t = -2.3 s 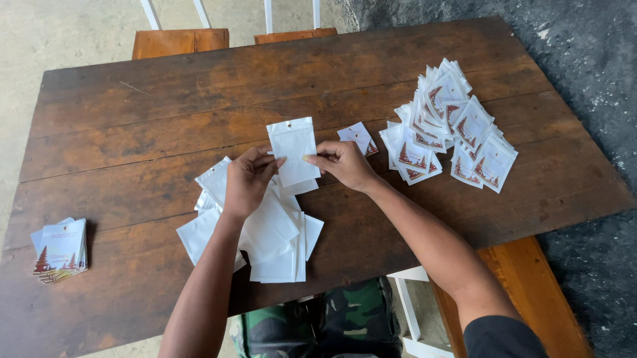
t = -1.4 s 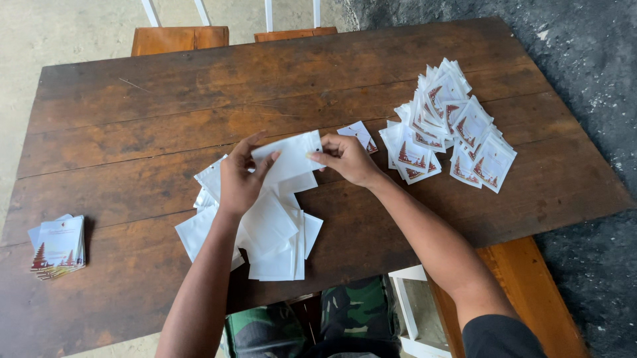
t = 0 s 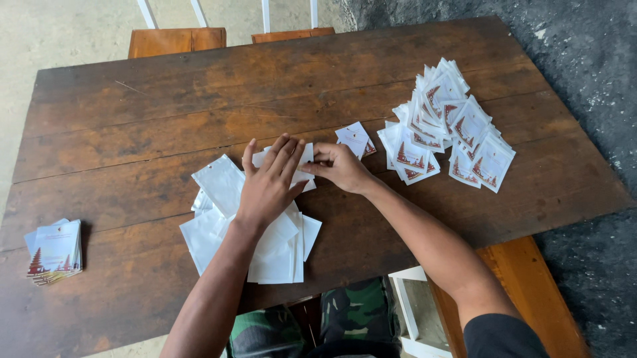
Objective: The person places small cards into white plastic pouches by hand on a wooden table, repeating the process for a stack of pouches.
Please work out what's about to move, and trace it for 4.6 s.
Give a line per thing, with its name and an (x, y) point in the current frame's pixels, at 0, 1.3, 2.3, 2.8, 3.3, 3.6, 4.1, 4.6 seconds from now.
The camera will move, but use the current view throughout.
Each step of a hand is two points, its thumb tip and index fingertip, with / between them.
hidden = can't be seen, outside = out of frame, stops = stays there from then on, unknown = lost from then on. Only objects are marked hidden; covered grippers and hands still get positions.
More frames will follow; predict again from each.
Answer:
white plastic pouch: (283, 164) (271, 167) stops
small card with red temple print: (353, 139) (350, 146) (338, 150) (339, 135) (334, 142) (330, 147) (328, 150) (320, 152)
small card with red temple print: (360, 144) (353, 147) (340, 152) (356, 150) stops
left hand: (306, 178)/(304, 142) (291, 172)/(286, 142) stops
right hand: (299, 168)/(302, 166) (379, 154)/(345, 139) (327, 164)/(336, 140) (329, 157)/(341, 119) (323, 160)/(321, 120) (321, 170)/(317, 132) (320, 173)/(316, 128) (313, 164)/(311, 138)

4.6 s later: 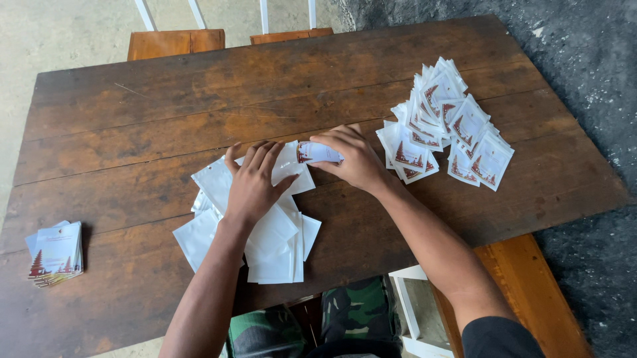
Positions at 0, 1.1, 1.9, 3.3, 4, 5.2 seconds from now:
white plastic pouch: (271, 166) (273, 170) (274, 170) (281, 170) (287, 172) (283, 160)
small card with red temple print: (318, 152) (305, 164) (306, 162) (293, 169) (292, 172) (284, 162)
left hand: (293, 175)/(282, 143) (295, 180)/(286, 147) (295, 181)/(288, 147) (304, 183)/(299, 150) (307, 189)/(307, 156) (304, 175)/(271, 129)
right hand: (311, 165)/(310, 138) (310, 173)/(305, 154) (309, 186)/(309, 143) (306, 160)/(310, 158) (301, 167)/(308, 161) (302, 169)/(307, 170)

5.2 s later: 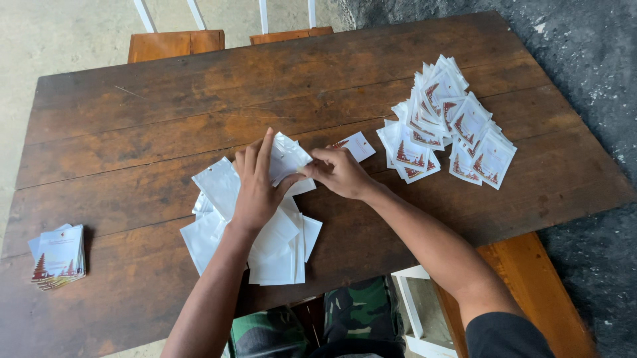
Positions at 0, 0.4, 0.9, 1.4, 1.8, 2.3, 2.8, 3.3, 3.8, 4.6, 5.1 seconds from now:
white plastic pouch: (283, 161) (302, 165) (294, 173) (301, 179) (296, 177) (298, 171) (395, 74) (447, 91) (451, 89) (449, 90) (540, 137)
small card with red temple print: (284, 163) (303, 171) (296, 179) (302, 186) (297, 181) (297, 176) (390, 81) (442, 94) (446, 94) (444, 94) hidden
left hand: (304, 175)/(270, 130) (281, 159)/(282, 154) (284, 162)/(282, 167) (288, 162)/(282, 169) (277, 157)/(277, 166) (268, 156)/(276, 160) (258, 153)/(255, 134) (263, 153)/(261, 138) (253, 156)/(255, 139) (250, 152)/(248, 139) (240, 148)/(226, 128)
right hand: (301, 170)/(306, 170) (314, 149)/(315, 153) (305, 159)/(305, 161) (305, 158)/(308, 158) (310, 151)/(310, 159) (307, 155)/(301, 152) (402, 87)/(400, 91) (454, 100)/(467, 93) (453, 97)/(458, 100) (457, 102)/(461, 101) (387, 101)/(388, 97)

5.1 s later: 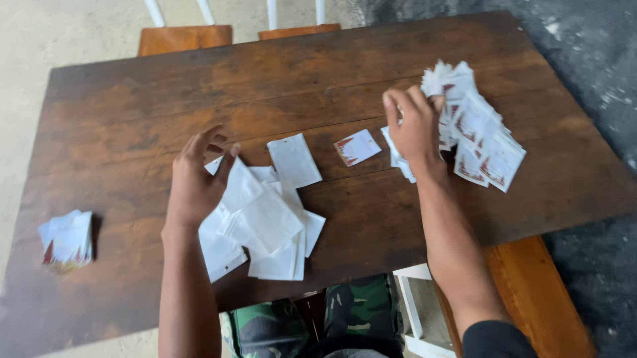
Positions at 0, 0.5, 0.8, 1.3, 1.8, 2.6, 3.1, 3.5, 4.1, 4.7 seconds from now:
stack of printed cards: (68, 241) (68, 241) (157, 140) (170, 135) (260, 150) (311, 151) (333, 148) stops
white plastic pouch: (294, 161) (294, 161) (294, 161) (294, 161) (294, 161) (294, 161) (294, 161) (294, 161) (272, 158) (266, 154)
left hand: (237, 148)/(223, 128) (154, 134)/(108, 129) (174, 139)/(138, 142) (191, 143)/(159, 136) (298, 147)/(284, 137) (318, 160)/(296, 148) (247, 145)/(225, 130) (233, 167)/(227, 156) (260, 167)/(257, 163) (253, 169)/(235, 141)
right hand: (385, 100)/(386, 96) (431, 127)/(434, 124) (447, 130)/(447, 128) (426, 127)/(428, 123) (351, 142)/(349, 130) (326, 128)/(320, 126) (349, 133)/(350, 122) (324, 139)/(330, 126) (290, 177)/(295, 173) (285, 180)/(282, 165)

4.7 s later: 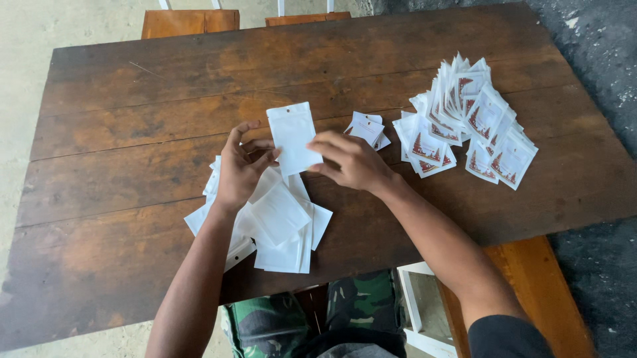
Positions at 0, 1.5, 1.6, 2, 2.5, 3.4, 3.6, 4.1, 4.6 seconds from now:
white plastic pouch: (295, 138) (293, 141) (293, 141) (291, 146) (286, 156) (276, 160) stops
left hand: (277, 153)/(260, 123) (275, 149)/(265, 128) (274, 150)/(265, 131) (308, 165)/(287, 124) (316, 168)/(310, 133) (308, 165)/(299, 139) (308, 166)/(298, 140) (304, 166)/(297, 137) (302, 166)/(295, 138)
right hand: (310, 167)/(307, 151) (323, 147)/(319, 141) (323, 149)/(318, 143) (314, 154)/(313, 150) (305, 165)/(300, 157) (340, 137)/(324, 122) (381, 130)/(357, 115) (377, 139)/(362, 137) (375, 138)/(368, 131)

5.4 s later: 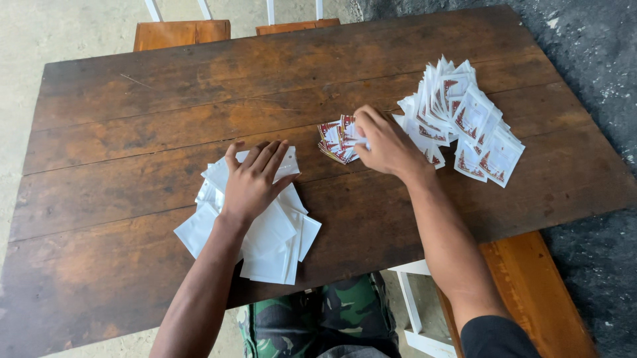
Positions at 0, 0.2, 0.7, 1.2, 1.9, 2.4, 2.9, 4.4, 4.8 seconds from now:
small card with red temple print: (356, 131) (350, 138) (327, 150) (319, 154) (311, 161) (302, 165) (297, 166) (292, 164) (289, 166)
right hand: (359, 142)/(364, 140) (351, 156)/(357, 146) (323, 168)/(308, 129) (316, 167)/(313, 143) (306, 170)/(303, 152) (302, 175)/(298, 159) (301, 179)/(306, 164) (305, 159)/(316, 161) (303, 162)/(314, 164)

